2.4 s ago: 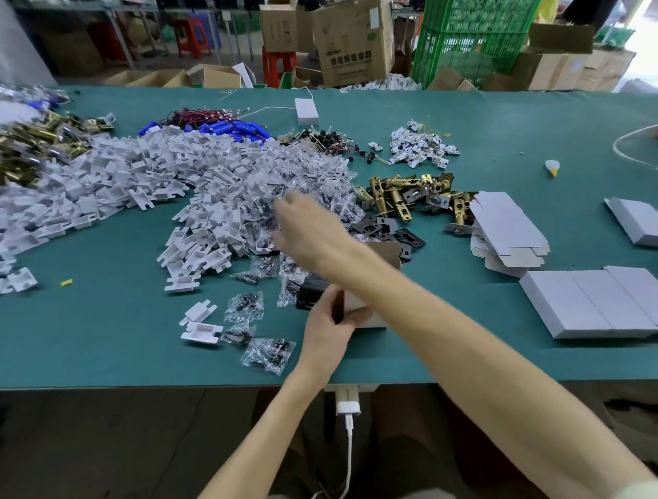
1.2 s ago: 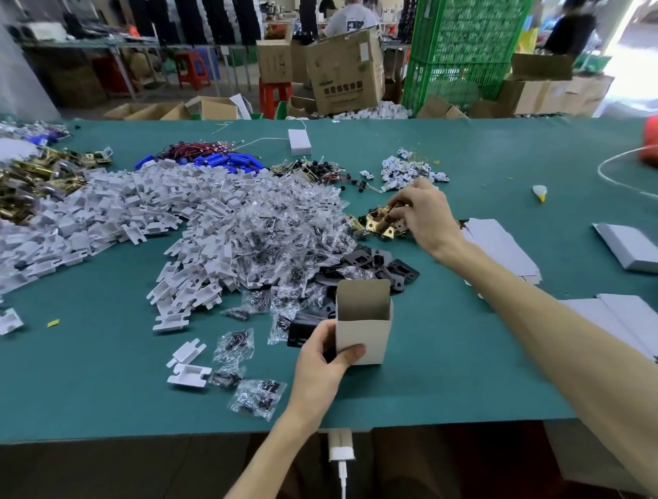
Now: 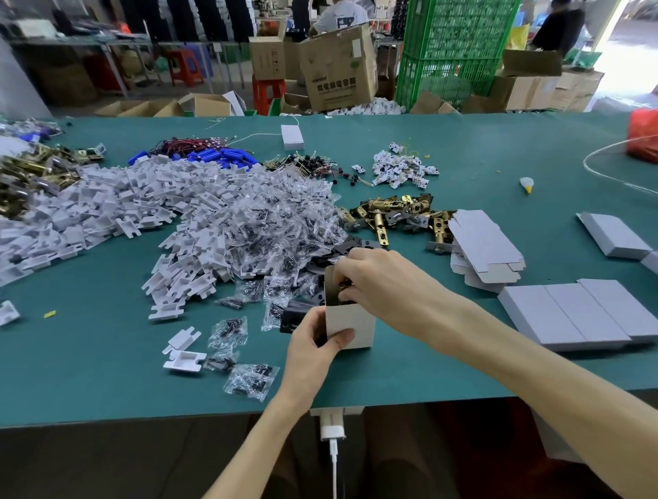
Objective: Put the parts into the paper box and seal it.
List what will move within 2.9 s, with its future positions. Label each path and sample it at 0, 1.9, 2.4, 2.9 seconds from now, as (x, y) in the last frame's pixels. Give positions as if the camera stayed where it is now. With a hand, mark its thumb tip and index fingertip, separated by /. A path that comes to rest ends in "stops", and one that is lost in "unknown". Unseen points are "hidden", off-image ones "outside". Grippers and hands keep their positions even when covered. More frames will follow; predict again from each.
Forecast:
right hand: (340, 288)/(339, 284) (249, 288)/(245, 278) (253, 284)/(246, 271) (265, 259)/(261, 261)

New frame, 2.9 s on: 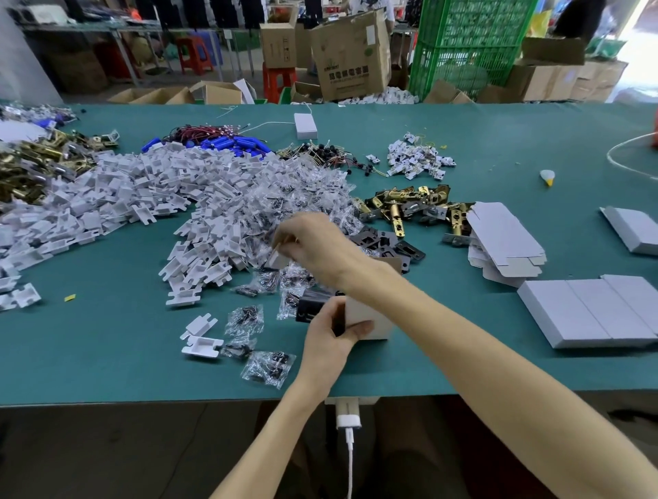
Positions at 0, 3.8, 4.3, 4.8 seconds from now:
black strike plate: (313, 303) hidden (297, 319) (309, 247)

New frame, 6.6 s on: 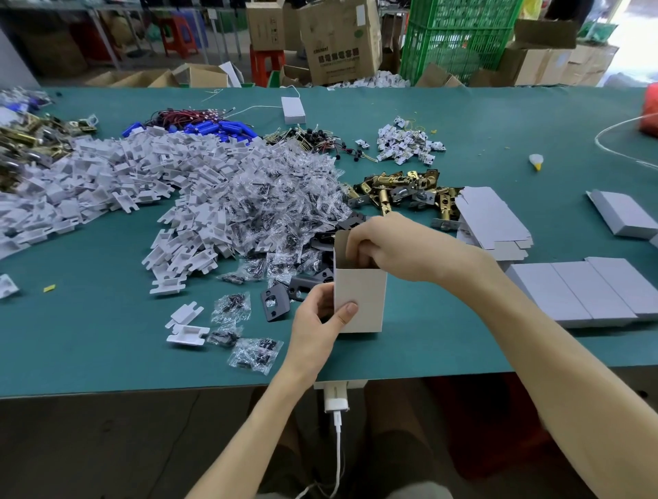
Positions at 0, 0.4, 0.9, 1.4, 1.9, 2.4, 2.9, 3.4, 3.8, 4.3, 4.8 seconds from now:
small clear bag of screws: hidden hidden hidden hidden (291, 215) (345, 223) (362, 241) hidden hidden hidden hidden
right hand: (370, 240)/(353, 258) (373, 193)/(354, 200) (321, 222)/(321, 216) (291, 236)/(285, 228) (297, 219)/(306, 213) (346, 227)/(343, 217) (369, 237)/(355, 224) (353, 250)/(352, 253) (377, 247)/(378, 253) (375, 253)/(374, 263) (379, 254)/(363, 253)

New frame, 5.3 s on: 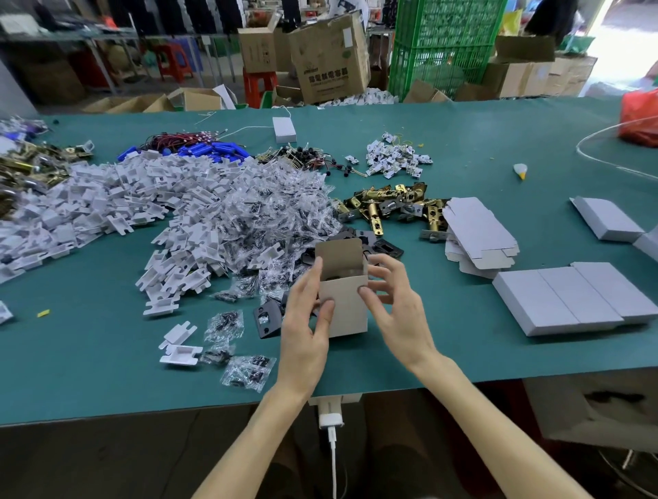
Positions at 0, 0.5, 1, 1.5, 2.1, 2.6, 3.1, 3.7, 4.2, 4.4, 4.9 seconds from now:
white paper box: (342, 295) (344, 296) (344, 298) (345, 301) (346, 304) (345, 305) (346, 305) (344, 301) (369, 297) (368, 293) (419, 312)
left hand: (331, 300)/(317, 259) (330, 281)/(333, 266) (332, 274)/(321, 250) (332, 271)/(335, 267) (340, 274)/(342, 263) (342, 274)/(344, 265) (339, 281)/(346, 267) (331, 279)/(322, 261) (359, 314)/(367, 305) (353, 315)/(363, 315) (353, 317)/(365, 302)
right hand: (362, 289)/(368, 256) (361, 288)/(357, 266) (361, 289)/(358, 264) (361, 288)/(360, 262) (359, 268)/(349, 264) (355, 272)/(352, 265) (364, 282)/(354, 263) (358, 285)/(352, 260) (361, 292)/(373, 263) (354, 301)/(372, 268) (358, 305)/(367, 280)

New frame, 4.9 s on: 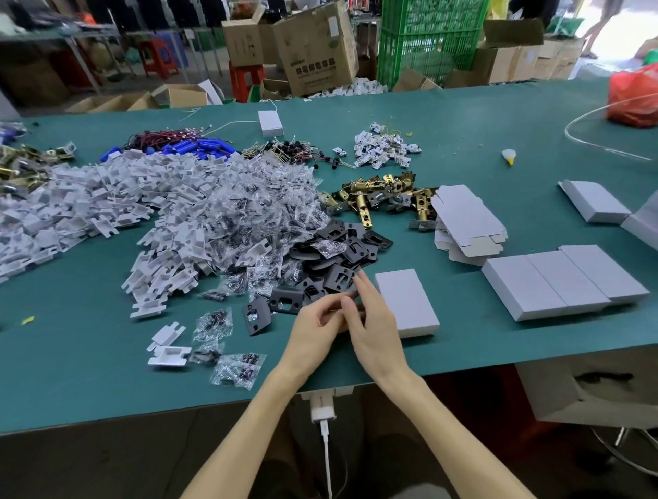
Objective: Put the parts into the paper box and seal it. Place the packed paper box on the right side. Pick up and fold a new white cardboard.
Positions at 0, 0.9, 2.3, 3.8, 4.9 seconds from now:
white paper box: (406, 302) (478, 291) (497, 288) stops
white cardboard box blank: (469, 218) (469, 218) (469, 218) (372, 261) (317, 294)
left hand: (342, 311)/(353, 294) (336, 312)/(351, 300) (335, 313)/(353, 308) (335, 300)/(348, 293) (311, 278)/(347, 286)
right hand: (346, 298)/(355, 273) (419, 273)/(431, 254) (424, 244)/(438, 219) (404, 261)/(399, 249) (334, 315)/(337, 308)

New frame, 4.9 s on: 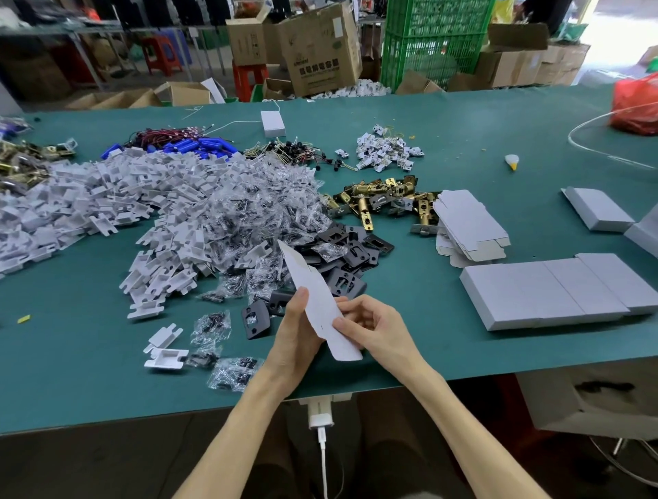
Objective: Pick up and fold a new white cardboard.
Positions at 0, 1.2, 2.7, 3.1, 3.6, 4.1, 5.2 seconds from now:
white cardboard box blank: (318, 300) (350, 309) (343, 315) (344, 313) (346, 316) (345, 322) (344, 344)
left hand: (311, 283)/(347, 291) (355, 291)/(372, 306) (340, 295)/(338, 302) (342, 292)/(333, 293) (343, 295)/(329, 290) (341, 299)/(329, 276) (329, 298)/(328, 280)
right hand: (334, 320)/(337, 314) (362, 293)/(365, 275) (361, 298)/(370, 279) (353, 301)/(361, 280) (357, 299)/(365, 272) (357, 299)/(363, 276) (359, 299)/(354, 305)

